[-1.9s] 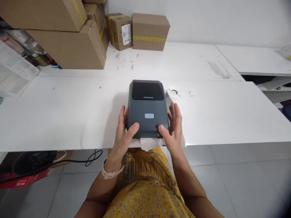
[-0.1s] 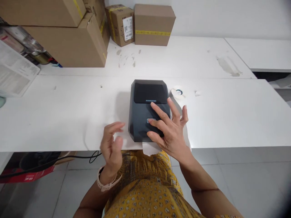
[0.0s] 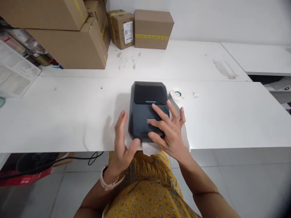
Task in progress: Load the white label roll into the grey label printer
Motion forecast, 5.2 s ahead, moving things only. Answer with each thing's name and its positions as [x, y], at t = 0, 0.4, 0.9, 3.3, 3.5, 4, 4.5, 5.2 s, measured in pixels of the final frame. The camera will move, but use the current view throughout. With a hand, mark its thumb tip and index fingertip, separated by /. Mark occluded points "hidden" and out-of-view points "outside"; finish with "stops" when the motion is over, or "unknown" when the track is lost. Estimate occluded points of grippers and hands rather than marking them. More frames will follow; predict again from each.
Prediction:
grey label printer with hinged lid: [149, 112] [153, 110] [151, 88] [148, 88] stops
large white label roll: [177, 96] [177, 96] [177, 96] [160, 98] [146, 105] stops
left hand: [137, 138]/[127, 115] [126, 130]/[124, 106] [139, 109]/[133, 89] [133, 111]/[131, 90] [132, 111]/[130, 90] [132, 111]/[131, 91] [133, 110]/[133, 95] [142, 120]/[134, 102]
right hand: [150, 133]/[149, 124] [178, 138]/[182, 108] [172, 32]/outside [148, 115]/[145, 95] [140, 119]/[137, 100] [144, 129]/[136, 111] [142, 152]/[140, 129] [138, 152]/[138, 127]

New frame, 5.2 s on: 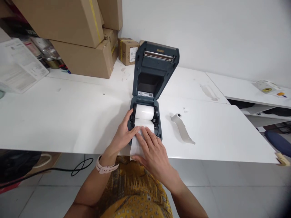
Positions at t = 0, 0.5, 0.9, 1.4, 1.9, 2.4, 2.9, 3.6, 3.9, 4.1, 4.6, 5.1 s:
grey label printer with hinged lid: [148, 97] [148, 97] [148, 116] [146, 118] [147, 118] [147, 119] [147, 119] [147, 119] [147, 119] [150, 113] [149, 97] [148, 97]
left hand: [139, 124]/[133, 109] [139, 132]/[125, 115] [141, 148]/[121, 124] [133, 129]/[125, 113] [134, 134]/[127, 117] [143, 155]/[141, 159] [123, 147]/[126, 155] [126, 138]/[126, 123] [122, 138]/[126, 120] [120, 115]/[129, 102] [135, 115]/[130, 103] [132, 116]/[132, 104]
right hand: [131, 156]/[135, 131] [194, 52]/[186, 45] [165, 123]/[156, 116] [158, 136]/[165, 116] [157, 138]/[166, 118] [156, 138]/[164, 118] [152, 137]/[150, 126] [162, 140]/[159, 123] [166, 142]/[167, 121] [174, 128]/[177, 101] [173, 55]/[172, 49] [141, 119]/[139, 103]

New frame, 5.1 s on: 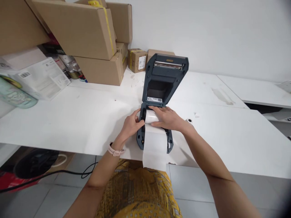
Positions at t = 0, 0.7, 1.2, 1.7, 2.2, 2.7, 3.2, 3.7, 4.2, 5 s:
large white label roll: [153, 117] [193, 113] [180, 115] stops
small white paper roll: [189, 122] [189, 122] [189, 122] [202, 117] [153, 121] [152, 124] stops
left hand: [142, 120]/[142, 109] [140, 121]/[142, 108] [142, 120]/[141, 107] [142, 120]/[143, 107] [141, 122]/[144, 108] [141, 121]/[143, 108] [144, 121]/[143, 108] [146, 120]/[144, 107] [150, 119]/[148, 107] [151, 144]/[136, 122]
right hand: [151, 123]/[149, 108] [187, 119]/[188, 93] [194, 114]/[191, 105] [201, 120]/[190, 113] [150, 123]/[146, 118] [153, 137]/[145, 132] [152, 150]/[146, 138] [149, 152]/[146, 136] [151, 153]/[148, 140] [201, 53]/[190, 50]

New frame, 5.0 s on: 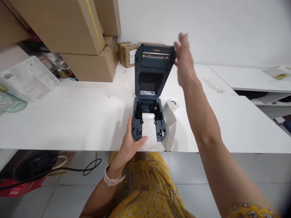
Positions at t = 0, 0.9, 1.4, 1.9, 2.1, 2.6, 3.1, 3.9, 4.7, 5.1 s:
grey label printer with hinged lid: [150, 94] [150, 116] [150, 118] [150, 118] [150, 118] [150, 119] [152, 106] [150, 95] stops
small white paper roll: [148, 116] [148, 116] [148, 116] [148, 116] [148, 116] [148, 116] [148, 116] [148, 113] [186, 112] [185, 113]
left hand: [146, 135]/[130, 116] [143, 125]/[136, 114] [145, 151]/[147, 155] [156, 145]/[152, 147] [148, 150]/[150, 153] [131, 122]/[131, 113] [131, 89]/[130, 81] [142, 105]/[135, 91] stops
right hand: [185, 40]/[175, 39] [161, 125]/[166, 113] [161, 124]/[165, 112] [162, 126]/[168, 111] [154, 131]/[150, 124] [156, 134]/[155, 120] [166, 79]/[177, 50] [146, 115]/[144, 117] [188, 115]/[182, 110] [188, 114]/[184, 107]

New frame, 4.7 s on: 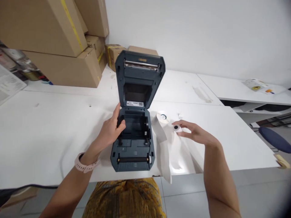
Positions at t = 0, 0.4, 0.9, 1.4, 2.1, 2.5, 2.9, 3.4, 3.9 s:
grey label printer with hinged lid: [135, 111] [135, 111] [135, 111] [135, 111] [135, 111] [135, 111] [135, 111] [135, 111] [135, 134]
large white label roll: [162, 119] [162, 119] [163, 118] [135, 126] stops
left hand: [124, 120]/[120, 103] [125, 120]/[121, 104] [124, 120]/[120, 104] [123, 120]/[129, 113] [126, 120]/[130, 118] [131, 138]/[123, 114] [127, 144]/[121, 123] [127, 161]/[114, 139] [126, 173]/[110, 143]
right hand: [178, 134]/[172, 126] [178, 131]/[174, 122] [162, 125]/[161, 113] [131, 138]/[126, 121] [127, 146]/[124, 131] [127, 175]/[124, 153] [120, 175]/[122, 154] [175, 71]/[177, 57] [149, 163]/[140, 150]

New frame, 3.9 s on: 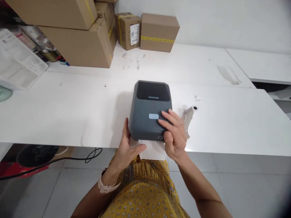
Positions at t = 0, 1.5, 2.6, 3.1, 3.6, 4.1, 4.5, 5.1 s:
grey label printer with hinged lid: [151, 111] [151, 113] [151, 113] [151, 113] [151, 97] [152, 86] stops
large white label roll: [150, 105] [150, 105] [150, 105] [150, 105] [150, 105] [149, 105] [149, 105] [179, 98]
left hand: [144, 142]/[127, 118] [152, 153]/[148, 150] [131, 129]/[131, 110] [133, 135]/[128, 118] [128, 91]/[128, 85] [136, 109]/[135, 92] [134, 109]/[132, 89] [134, 108]/[134, 89]
right hand: [168, 133]/[159, 121] [163, 132]/[159, 120] [169, 143]/[173, 116] [170, 137]/[172, 119] [181, 85]/[213, 21] [145, 95]/[143, 85] [149, 114]/[139, 94] [175, 104]/[172, 87]

